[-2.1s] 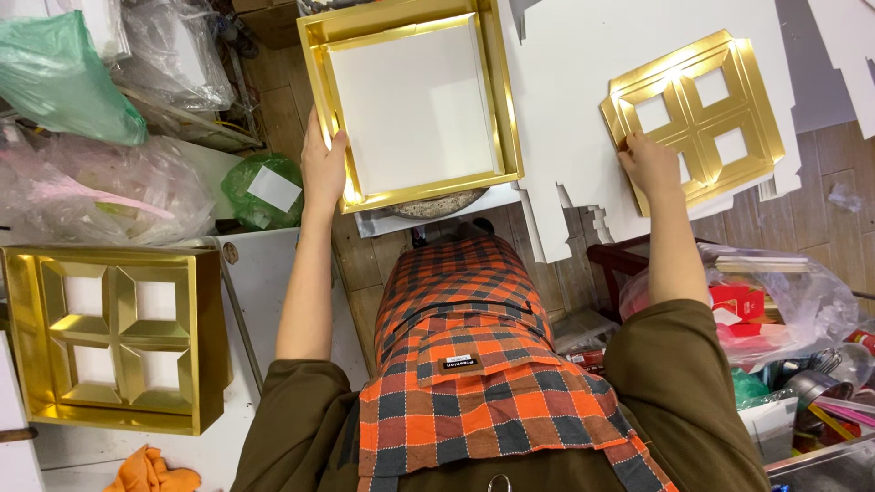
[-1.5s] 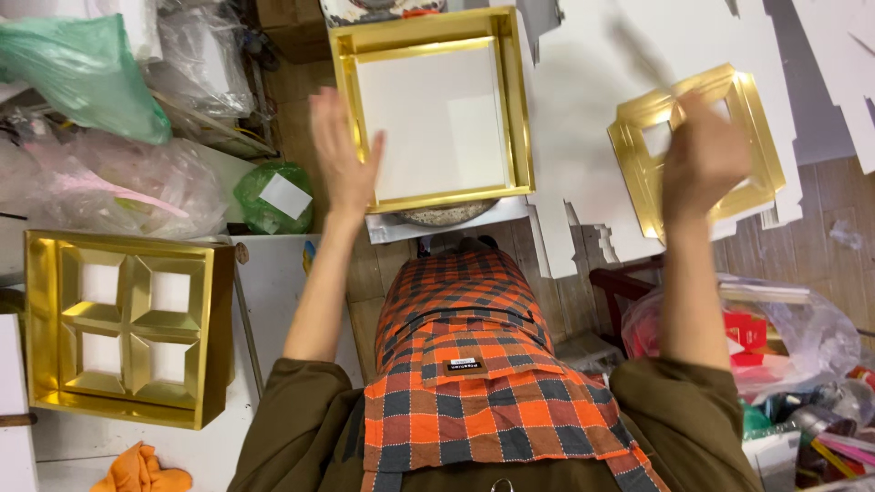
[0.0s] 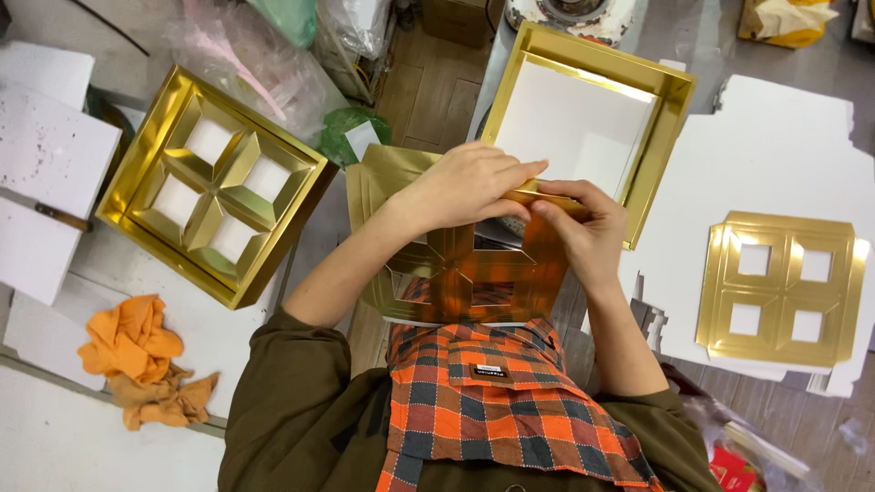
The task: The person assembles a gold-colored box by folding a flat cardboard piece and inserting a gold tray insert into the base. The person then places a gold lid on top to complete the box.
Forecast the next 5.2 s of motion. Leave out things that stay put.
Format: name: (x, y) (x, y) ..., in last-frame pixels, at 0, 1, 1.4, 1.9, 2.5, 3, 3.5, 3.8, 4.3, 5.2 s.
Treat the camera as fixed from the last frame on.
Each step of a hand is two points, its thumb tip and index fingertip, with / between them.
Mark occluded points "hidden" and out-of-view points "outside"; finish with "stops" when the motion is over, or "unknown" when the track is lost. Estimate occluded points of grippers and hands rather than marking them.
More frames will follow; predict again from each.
gold four-window tray insert: (458, 239) (489, 254) (539, 211) (507, 211) (515, 227) (524, 237) (535, 231) (554, 223) (483, 153) (474, 226)
left hand: (525, 218)/(541, 162) (461, 211)/(418, 194) (534, 153)/(533, 71) (615, 199)/(669, 122) (583, 201)/(606, 134) (534, 194)/(538, 140) (517, 173)/(521, 134) (518, 162)/(499, 152) (563, 83)/(552, 32) (562, 177)/(541, 157)
right hand: (540, 204)/(546, 188) (568, 195)/(577, 173) (570, 170)/(582, 128) (629, 206)/(628, 195) (635, 185)/(643, 176) (656, 184)/(656, 183) (680, 184)/(680, 185) (641, 182)/(695, 166) (578, 172)/(595, 163) (587, 171)/(612, 139)

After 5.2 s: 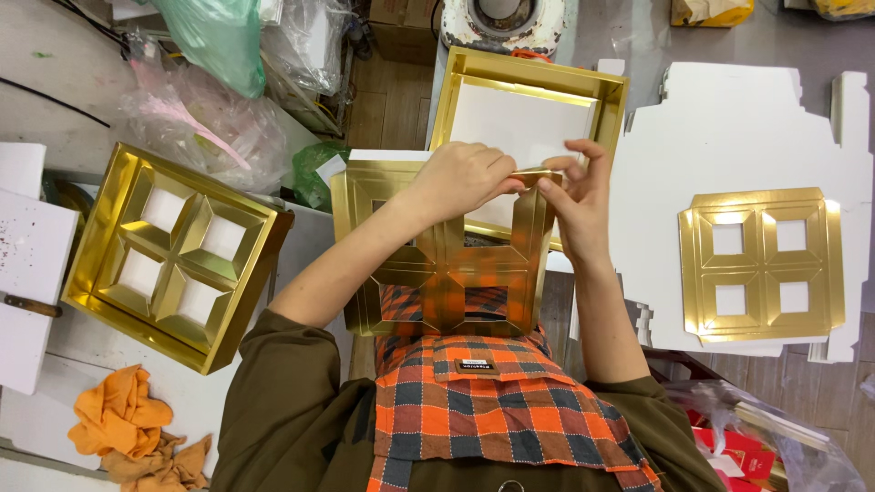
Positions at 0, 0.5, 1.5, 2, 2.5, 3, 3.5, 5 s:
gold four-window tray insert: (444, 249) (452, 253) (468, 255) (452, 190) (452, 238) (460, 241) (461, 257) (468, 248)
left hand: (521, 191)/(498, 175) (489, 194)/(453, 175) (452, 192)/(430, 163) (460, 125)/(460, 83) (525, 199)/(537, 154) (490, 200)/(486, 158) (456, 207)/(444, 176) (446, 187)/(426, 123)
right hand: (541, 183)/(559, 151) (555, 180)/(553, 179) (539, 209)/(555, 174) (541, 207)/(539, 177) (534, 184)/(544, 165) (554, 181)/(551, 183) (564, 185)/(558, 188) (532, 179)/(534, 176)

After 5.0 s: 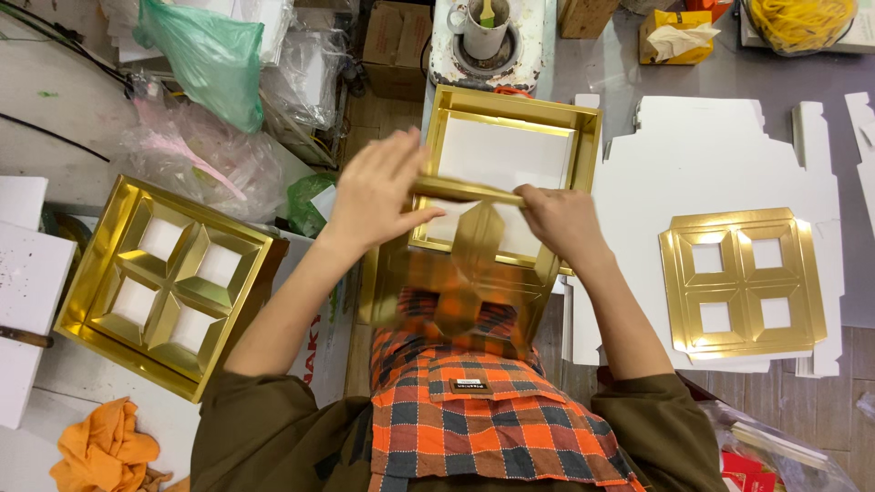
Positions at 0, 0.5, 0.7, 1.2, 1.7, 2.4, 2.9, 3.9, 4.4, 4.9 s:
gold four-window tray insert: (462, 267) (420, 240) (429, 262) (442, 255) (456, 276) (466, 231) (448, 230) (473, 249) (477, 247) (455, 170)
left hand: (439, 209)/(419, 150) (413, 164)/(413, 158) (441, 176)/(440, 174) (478, 183)/(474, 177) (433, 223)/(439, 179) (456, 178)/(406, 101) (460, 153)/(443, 96) (431, 251)/(476, 216) (441, 227)/(434, 230) (518, 197)/(521, 135)
right hand: (520, 200)/(522, 196) (498, 253)/(512, 211) (509, 271)/(510, 175) (528, 232)/(549, 144) (510, 215)/(523, 208) (524, 193)/(514, 168) (527, 204)/(520, 183) (534, 201)/(528, 195) (536, 199)/(527, 188) (546, 179)/(538, 161)

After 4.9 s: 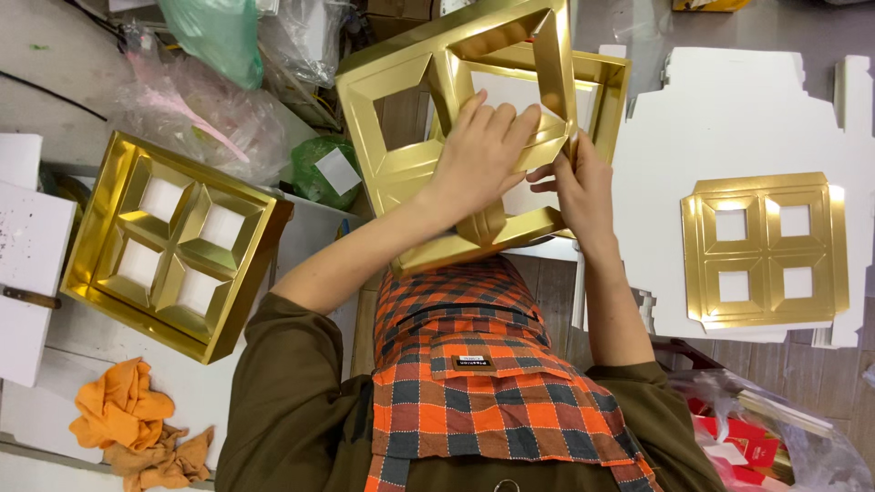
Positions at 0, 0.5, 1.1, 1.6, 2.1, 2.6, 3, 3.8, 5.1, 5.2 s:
gold four-window tray insert: (462, 137) (479, 119) (538, 88) (613, 104) (585, 138) (533, 159) (533, 162) (540, 226) (540, 240) (538, 233)
left hand: (529, 168)/(535, 99) (522, 124)/(534, 116) (536, 130)/(529, 64) (528, 155)/(505, 85) (507, 140)/(509, 137) (474, 139)/(472, 147) (481, 181)/(498, 144) (486, 201)/(479, 207) (506, 209)/(518, 146) (508, 184)/(499, 111)
right hand: (560, 149)/(552, 129) (548, 166)/(561, 131) (587, 149)/(600, 123) (654, 192)/(576, 111) (612, 148)/(625, 125) (553, 183)/(563, 171) (581, 183)/(573, 173) (556, 213)/(543, 208) (560, 144)/(556, 145) (562, 139)/(561, 143)

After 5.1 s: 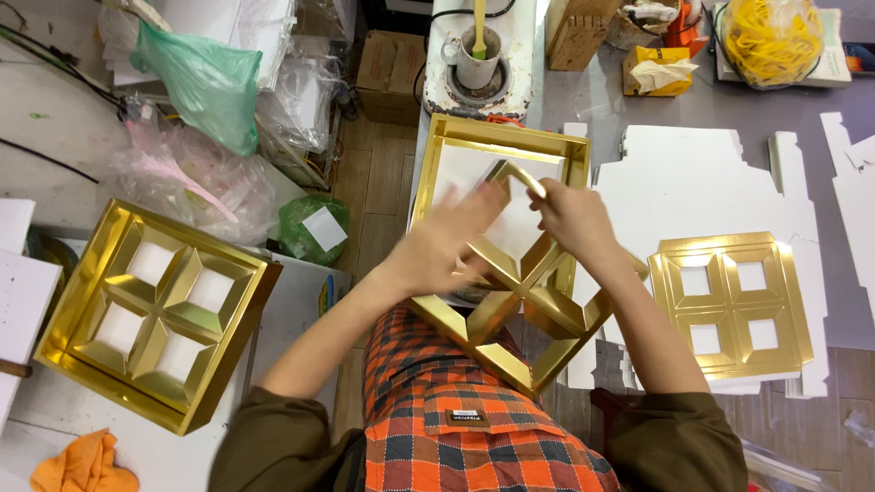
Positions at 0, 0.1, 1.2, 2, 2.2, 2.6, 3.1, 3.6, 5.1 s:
gold box base: (500, 191) (500, 191) (500, 191) (500, 191) (508, 201) (506, 206) (511, 205) (511, 196) (510, 204)
gold four-window tray insert: (522, 284) (520, 278) (517, 248) (514, 216) (512, 225) (503, 214) (507, 213) (510, 193) (509, 206)
left hand: (488, 257)/(496, 201) (489, 233)/(479, 169) (458, 204)/(460, 153) (457, 244)/(434, 166) (439, 317)/(440, 208) (449, 285)/(445, 229) (454, 282)/(443, 231) (450, 261)/(442, 220) (491, 195)/(486, 164)
right hand: (536, 197)/(532, 197) (537, 193)/(537, 196) (567, 175)/(565, 175) (579, 187)/(594, 150) (579, 187)/(588, 161) (554, 177)/(575, 179) (547, 215)/(566, 181) (548, 281)/(574, 231) (546, 197)/(557, 175)

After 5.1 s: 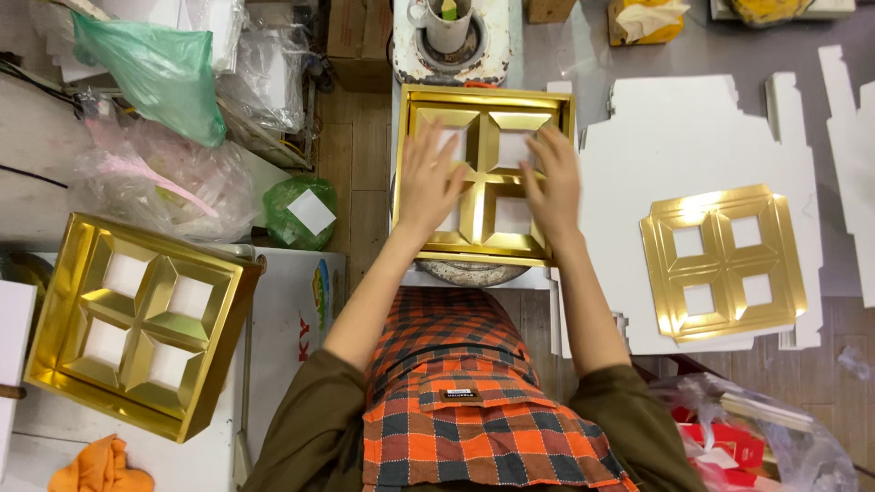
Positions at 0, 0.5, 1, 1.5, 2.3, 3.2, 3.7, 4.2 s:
gold box base: (484, 175) (447, 186) (123, 310) (52, 339) stops
gold four-window tray insert: (484, 178) (442, 194) (108, 318) (39, 342) stops
large white and gold flat cardboard sheet: (690, 208) (690, 208) (690, 208) (690, 208) (690, 208) (657, 219) (705, 228) (773, 218)
left hand: (464, 168)/(455, 136) (351, 256)/(358, 247) (110, 451)/(102, 441) (162, 328)/(101, 327) (470, 228)/(465, 189) stops
right hand: (521, 164)/(531, 140) (521, 241)/(530, 224) (339, 318)/(317, 260) (407, 279)/(401, 238) (548, 270)/(588, 243) (559, 236)/(559, 239) (720, 254)/(715, 247) (805, 308)/(806, 312)

